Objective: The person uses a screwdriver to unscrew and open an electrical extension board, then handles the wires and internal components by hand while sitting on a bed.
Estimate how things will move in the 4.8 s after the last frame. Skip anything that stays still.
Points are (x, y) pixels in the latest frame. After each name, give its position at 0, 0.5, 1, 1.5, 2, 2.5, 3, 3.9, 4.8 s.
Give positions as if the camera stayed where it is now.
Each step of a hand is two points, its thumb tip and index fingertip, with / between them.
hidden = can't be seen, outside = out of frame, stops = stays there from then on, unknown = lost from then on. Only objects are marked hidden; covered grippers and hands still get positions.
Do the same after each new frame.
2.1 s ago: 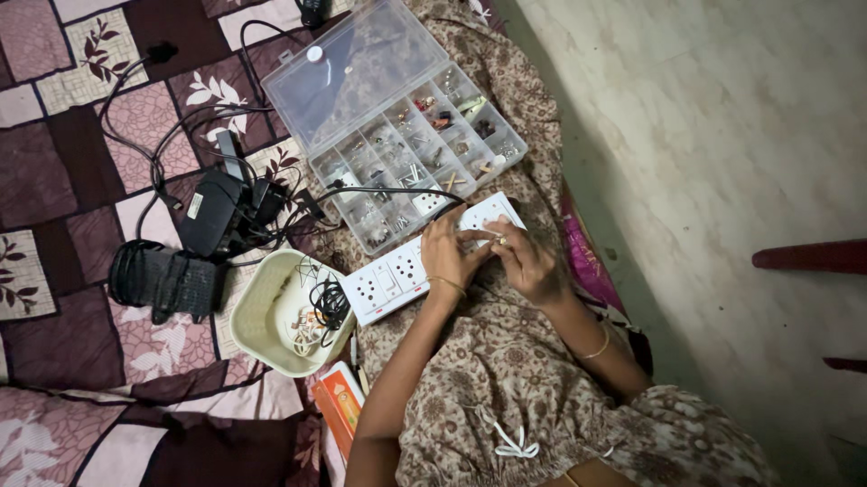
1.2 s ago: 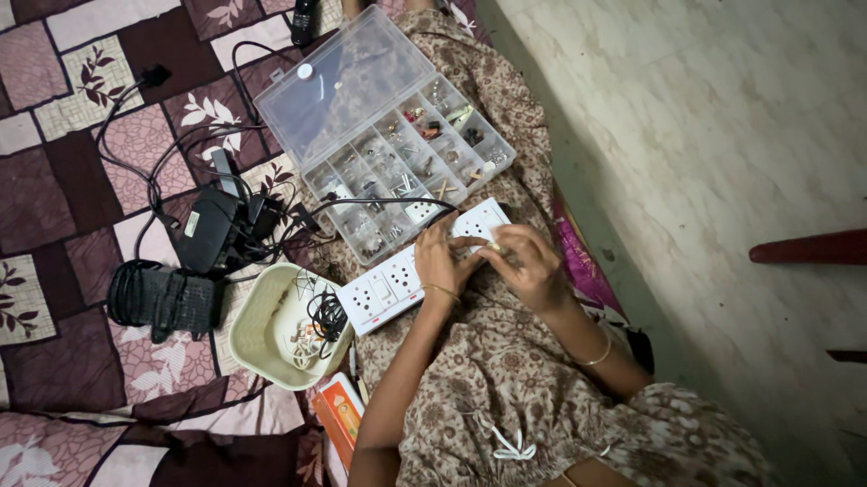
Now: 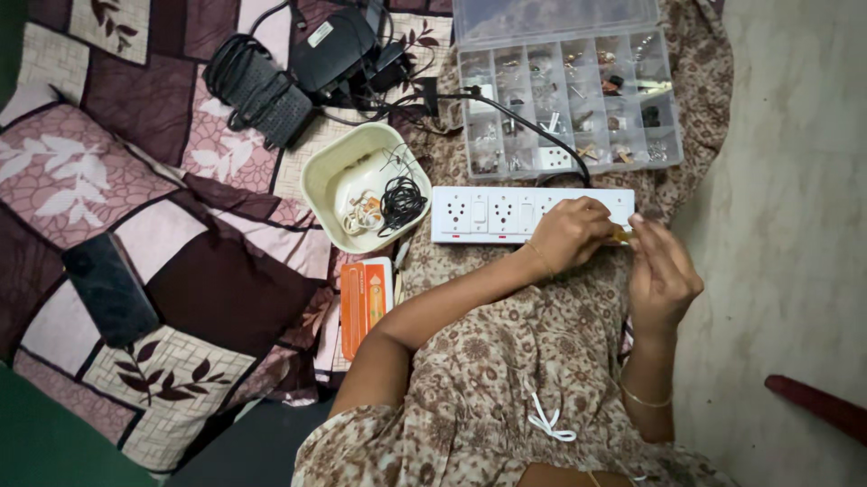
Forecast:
white extension board: (534, 215) (530, 214) (538, 216) (542, 220) (538, 223) (552, 222) (541, 226) (531, 227) (546, 223)
yellow-handled screwdriver: (619, 235) (641, 234) (651, 240) (650, 248) (646, 238) (650, 243) (650, 257) (625, 251) (631, 252)
left hand: (607, 243)/(615, 231) (622, 247)/(630, 234) (620, 245)/(627, 228) (617, 253)/(633, 237) (621, 253)/(617, 236) (628, 259)/(639, 232) (598, 267)/(621, 214) (556, 262)/(561, 190) (539, 265)/(546, 184)
right hand: (640, 239)/(647, 216) (646, 244)/(662, 222) (647, 243)/(665, 227) (631, 248)/(667, 244) (650, 251)/(668, 223) (650, 258)/(654, 239) (644, 255)/(664, 249) (643, 278)/(649, 269) (653, 279)/(652, 269)

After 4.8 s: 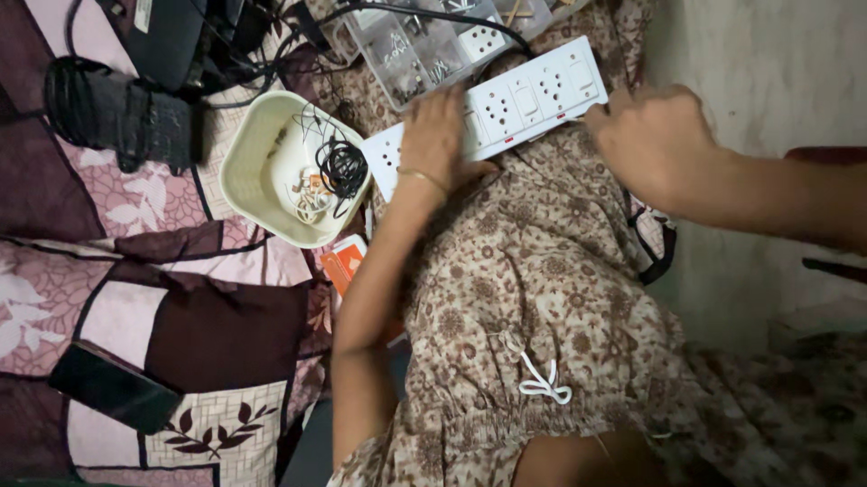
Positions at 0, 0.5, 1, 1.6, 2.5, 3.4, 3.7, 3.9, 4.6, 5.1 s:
white extension board: (485, 119) (477, 112) (476, 103) (476, 103) (487, 114) stops
yellow-handled screwdriver: (585, 120) (551, 133) (527, 167) (512, 150) (573, 121) (563, 127) (559, 125) (557, 118) (568, 109) (565, 99)
left hand: (495, 172)/(462, 78) (447, 164)/(406, 98) (279, 138)/(276, 133) (271, 135)/(273, 136) (513, 148)/(505, 112) (524, 115)/(496, 61) (523, 115)/(494, 62) (526, 114)/(494, 62) (524, 116)/(494, 62) (531, 117)/(487, 60)
right hand: (619, 143)/(615, 130) (555, 148)/(560, 132) (513, 173)/(525, 166) (509, 162)/(508, 153) (551, 117)/(551, 109) (542, 118)/(537, 108) (541, 117)/(541, 106) (540, 115)/(545, 104) (579, 119)/(567, 99) (588, 102)/(570, 98)

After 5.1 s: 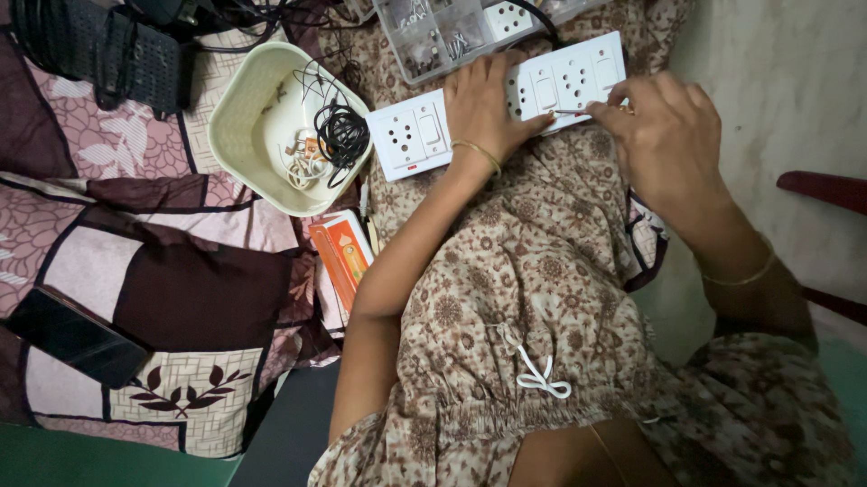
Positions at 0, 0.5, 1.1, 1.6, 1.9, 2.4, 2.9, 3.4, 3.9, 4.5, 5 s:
yellow-handled screwdriver: (593, 111) (590, 110) (579, 111) (571, 114) (563, 118) (562, 117) hidden hidden hidden (582, 117) (578, 114)
left hand: (549, 121)/(515, 54) (549, 118)/(519, 54) (549, 121)/(520, 55) (548, 123)/(519, 56) (550, 126)/(520, 58) (547, 126)/(521, 58) (548, 124)/(520, 55) (549, 130)/(523, 56) (554, 127)/(560, 115) (552, 137)/(557, 107) (550, 133)/(550, 111)
right hand: (616, 118)/(598, 111) (605, 119)/(594, 105) (605, 115)/(587, 98) (609, 130)/(604, 117) (609, 123)/(603, 109) (600, 119)/(596, 114) (601, 130)/(599, 116) (604, 121)/(595, 108) (593, 128)/(595, 92) (587, 123)/(620, 115) (576, 98)/(573, 84)

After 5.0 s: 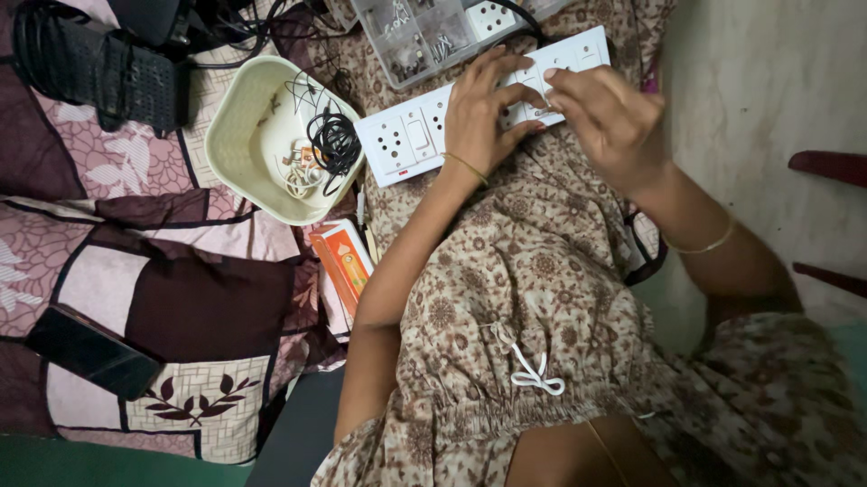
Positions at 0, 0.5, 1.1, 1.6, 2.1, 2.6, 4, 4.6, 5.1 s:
yellow-handled screwdriver: (555, 107) (567, 107) (576, 103) (563, 115) (555, 118) (567, 111) (566, 113) (561, 124) (581, 104)
left hand: (536, 128)/(534, 105) (535, 128)/(534, 105) (538, 130)/(536, 106) (536, 130)/(535, 107) (507, 139)/(499, 73) (434, 180)/(394, 101) stops
right hand: (553, 91)/(547, 78) (582, 97)/(581, 79) (589, 108)/(579, 71) (595, 116)/(569, 99) (587, 117)/(559, 97) (580, 95)/(586, 96) (574, 113)/(560, 78) (563, 126)/(583, 111) (580, 96)/(614, 89)

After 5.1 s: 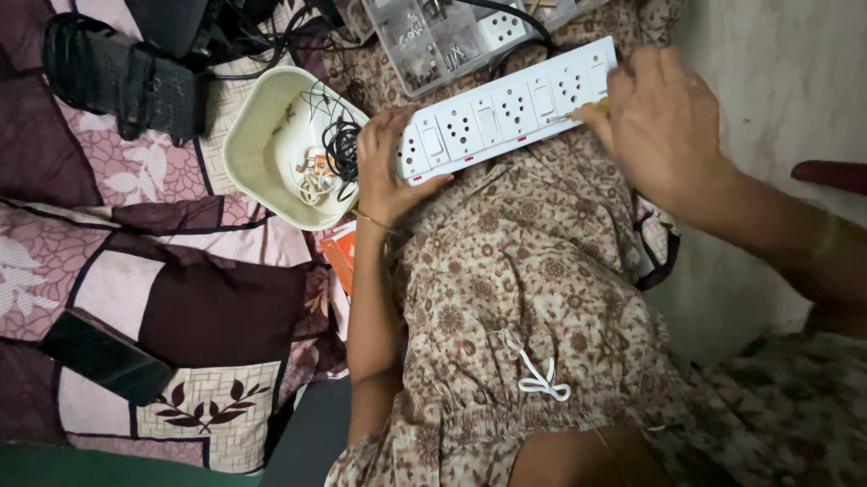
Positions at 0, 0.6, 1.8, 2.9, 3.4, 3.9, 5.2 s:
yellow-handled screwdriver: (593, 108) (578, 115) (551, 123) (556, 126) (596, 92) (613, 86) (558, 118)
right hand: (592, 100)/(627, 93) (590, 106)/(623, 120) (593, 133)/(598, 125) (567, 127)/(586, 127) (567, 128)/(591, 118) (587, 121)/(594, 113) (564, 120)/(568, 135)

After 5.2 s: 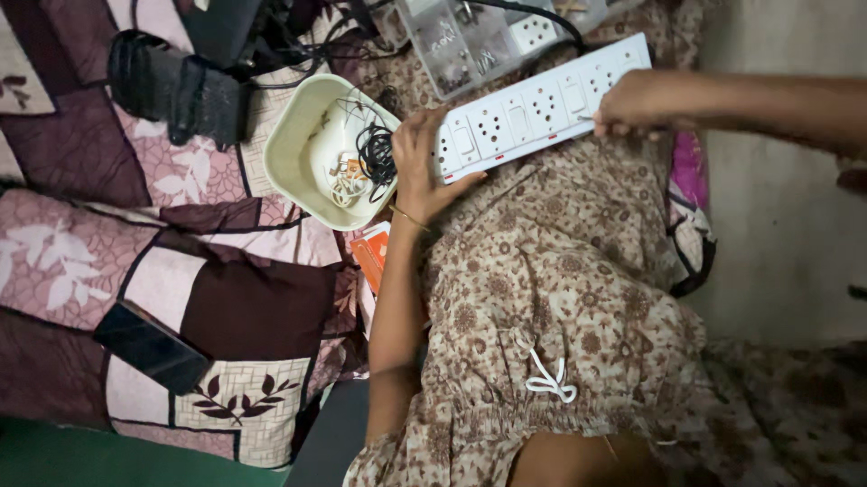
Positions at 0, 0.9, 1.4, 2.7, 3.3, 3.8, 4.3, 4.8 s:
white extension board: (536, 111) (550, 103) (555, 104) (555, 102) (550, 100) (551, 94) stops
yellow-handled screwdriver: (593, 119) (687, 81) (675, 92) (586, 106) (577, 98) (582, 84) (580, 100) (526, 122)
left hand: (483, 175)/(441, 111) (482, 164)/(434, 111) (485, 168)/(447, 96) (489, 149)/(452, 105) stops
right hand: (599, 120)/(603, 136) (651, 105)/(690, 26) (648, 119)/(699, 30) (610, 124)/(599, 106) (608, 131)/(607, 117) (589, 94)/(597, 91) (586, 121)/(590, 106) (538, 139)/(538, 118)

